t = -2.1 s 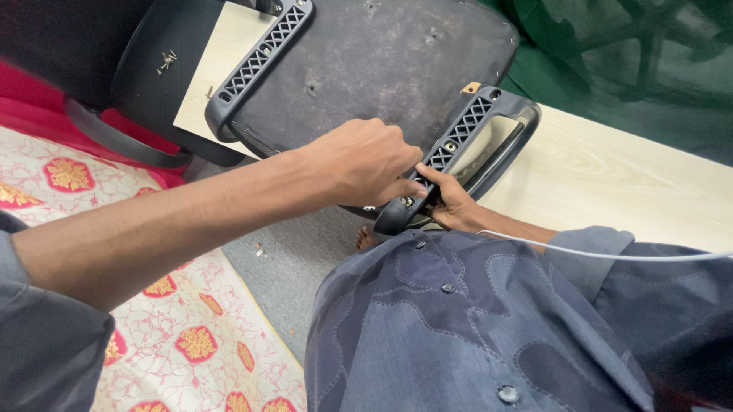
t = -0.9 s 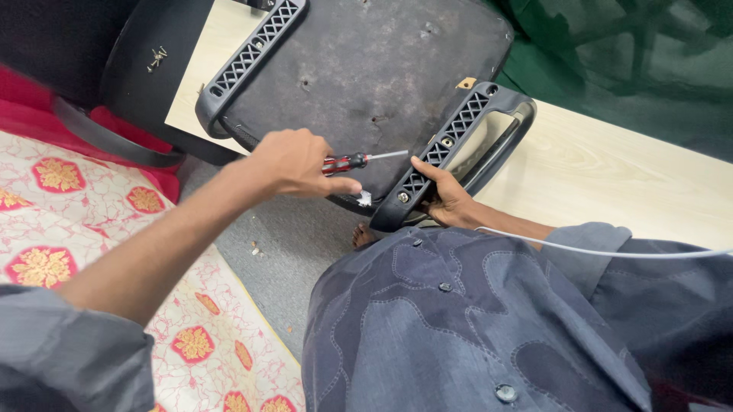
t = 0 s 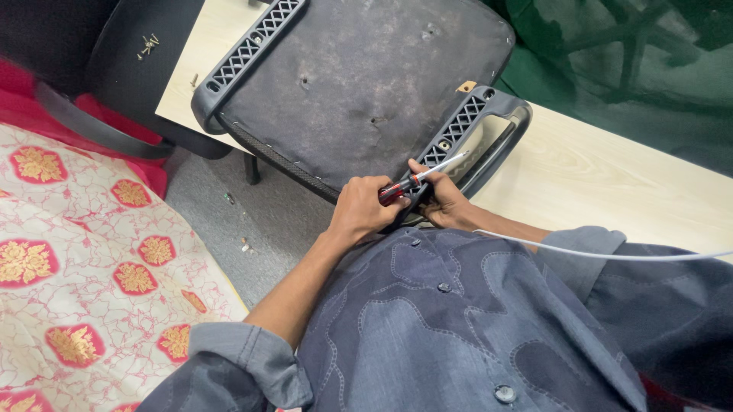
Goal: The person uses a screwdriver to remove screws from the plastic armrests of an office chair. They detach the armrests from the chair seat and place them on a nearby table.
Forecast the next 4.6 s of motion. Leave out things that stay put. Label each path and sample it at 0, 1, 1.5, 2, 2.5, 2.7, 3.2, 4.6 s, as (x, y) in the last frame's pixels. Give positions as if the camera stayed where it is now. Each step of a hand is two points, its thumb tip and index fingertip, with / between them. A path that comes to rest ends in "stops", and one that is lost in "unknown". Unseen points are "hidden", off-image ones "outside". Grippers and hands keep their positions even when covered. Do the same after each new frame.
red and black screwdriver: (412, 181) (407, 172) (411, 175) (410, 185) (408, 179) (410, 175) (412, 173) (298, 192)
black plastic armrest: (458, 154) (459, 155) (459, 156) (459, 155) (462, 156) (461, 156) (464, 156) (417, 133)
left hand: (407, 200)/(391, 196) (412, 205)/(389, 193) (408, 210)/(393, 192) (404, 211)/(398, 199) (410, 211)/(399, 192) (411, 206)/(390, 195) (412, 202)/(393, 197) (304, 181)/(313, 192)
right hand: (414, 161)/(418, 175) (417, 162)/(411, 173) (416, 162)/(413, 173) (416, 165)/(417, 178) (419, 164)/(414, 174) (417, 164)/(413, 176) (418, 163)/(412, 175) (403, 177)/(405, 181)

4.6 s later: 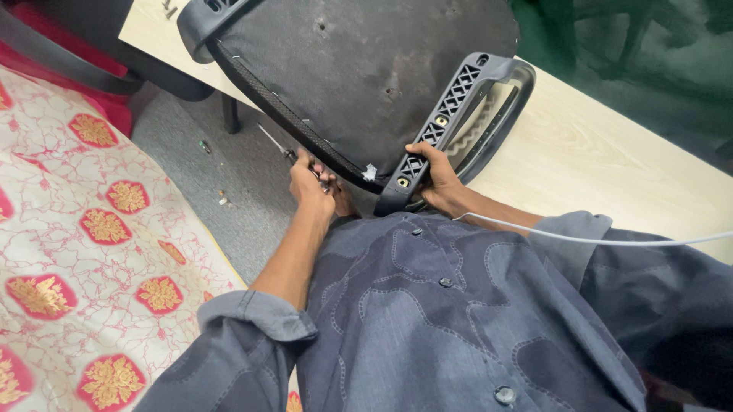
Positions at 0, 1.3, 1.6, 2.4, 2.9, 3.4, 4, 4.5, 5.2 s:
red and black screwdriver: (293, 158) (296, 128) (298, 125) (297, 115) (289, 88) (334, 39) (354, 10) outside outside
black plastic armrest: (460, 128) (486, 97) (506, 113) (518, 101) (538, 87) stops
black chair seat: (366, 63) (315, 17) (326, 15) outside outside stops
black plastic armrest: (212, 17) outside outside outside outside stops
left hand: (301, 146)/(310, 159) (314, 111)/(317, 129) (313, 115)/(318, 127) (305, 101)/(318, 117) (301, 76)/(306, 86) (335, 66)/(337, 83) (319, 45)/(332, 59) (205, 44)/(206, 43) (157, 44)/(156, 42)
right hand: (411, 148)/(410, 150) (399, 109)/(396, 118) (421, 122)/(420, 129) (435, 109)/(455, 111) (371, 50)/(371, 49) (334, 20)/(336, 34) (349, 12)/(338, 33) outside/(287, 19) outside

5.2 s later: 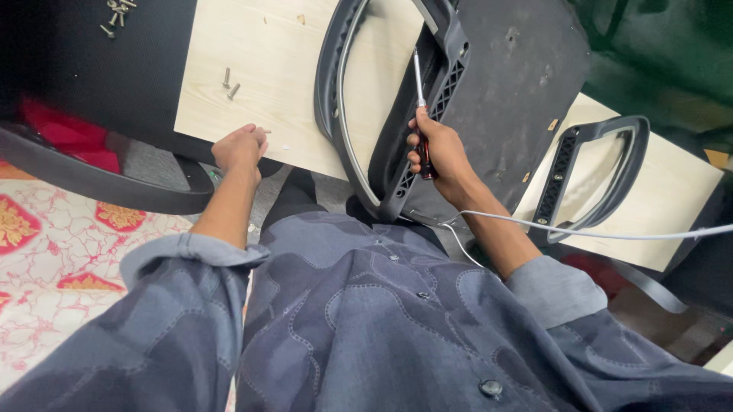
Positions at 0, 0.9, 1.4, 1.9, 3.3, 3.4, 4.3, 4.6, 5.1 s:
red and black screwdriver: (421, 117) (426, 135) (493, 173) (500, 183) (534, 156) (538, 149) (566, 76) (520, 68) (577, 71)
black chair seat: (504, 97) (504, 97) (504, 97) (504, 97) (518, 114) (508, 112) (513, 114) stops
black plastic armrest: (387, 101) (387, 101) (387, 101) (427, 92) (410, 88) (408, 89) (420, 95) stops
metal screw: (266, 133) (255, 86) (348, 77) stops
left hand: (262, 133)/(255, 126) (254, 100)/(258, 109) (398, 118)/(389, 124) (457, 160)/(407, 106) (461, 104)/(414, 75) (456, 102)/(416, 83) (465, 113)/(420, 89) stops
right hand: (420, 108)/(411, 129) (425, 135)/(417, 159) (494, 178)/(478, 189) (506, 197)/(498, 191) (535, 176)/(538, 161) (537, 172)/(541, 157) (585, 87)/(577, 86) (540, 84)/(532, 78) (600, 60)/(599, 63)

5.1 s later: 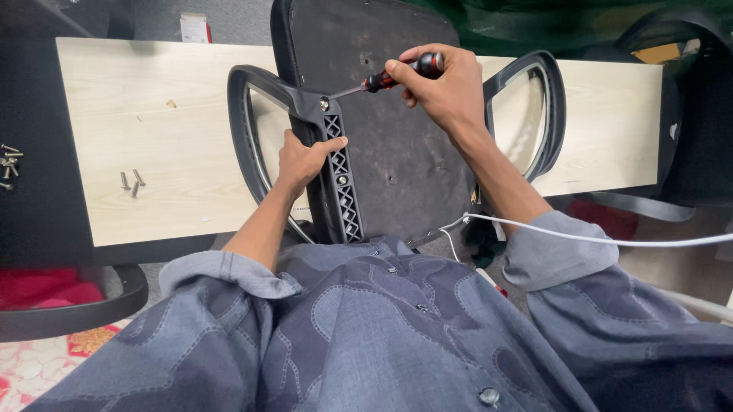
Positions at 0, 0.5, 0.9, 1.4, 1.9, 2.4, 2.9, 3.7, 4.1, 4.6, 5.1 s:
red and black screwdriver: (385, 79) (382, 79) (381, 81) (377, 82) (376, 84) (383, 104) (318, 84) (313, 85) (311, 92) (316, 90) (312, 86)
right hand: (391, 65)/(400, 65) (387, 66)/(397, 64) (386, 69)/(395, 66) (390, 90)/(388, 64) (399, 90)/(388, 75) (360, 124)/(383, 143) (324, 108)/(332, 98) (326, 108)/(332, 103) (333, 112)/(334, 103) (330, 109)/(338, 101) (330, 110)/(330, 100)

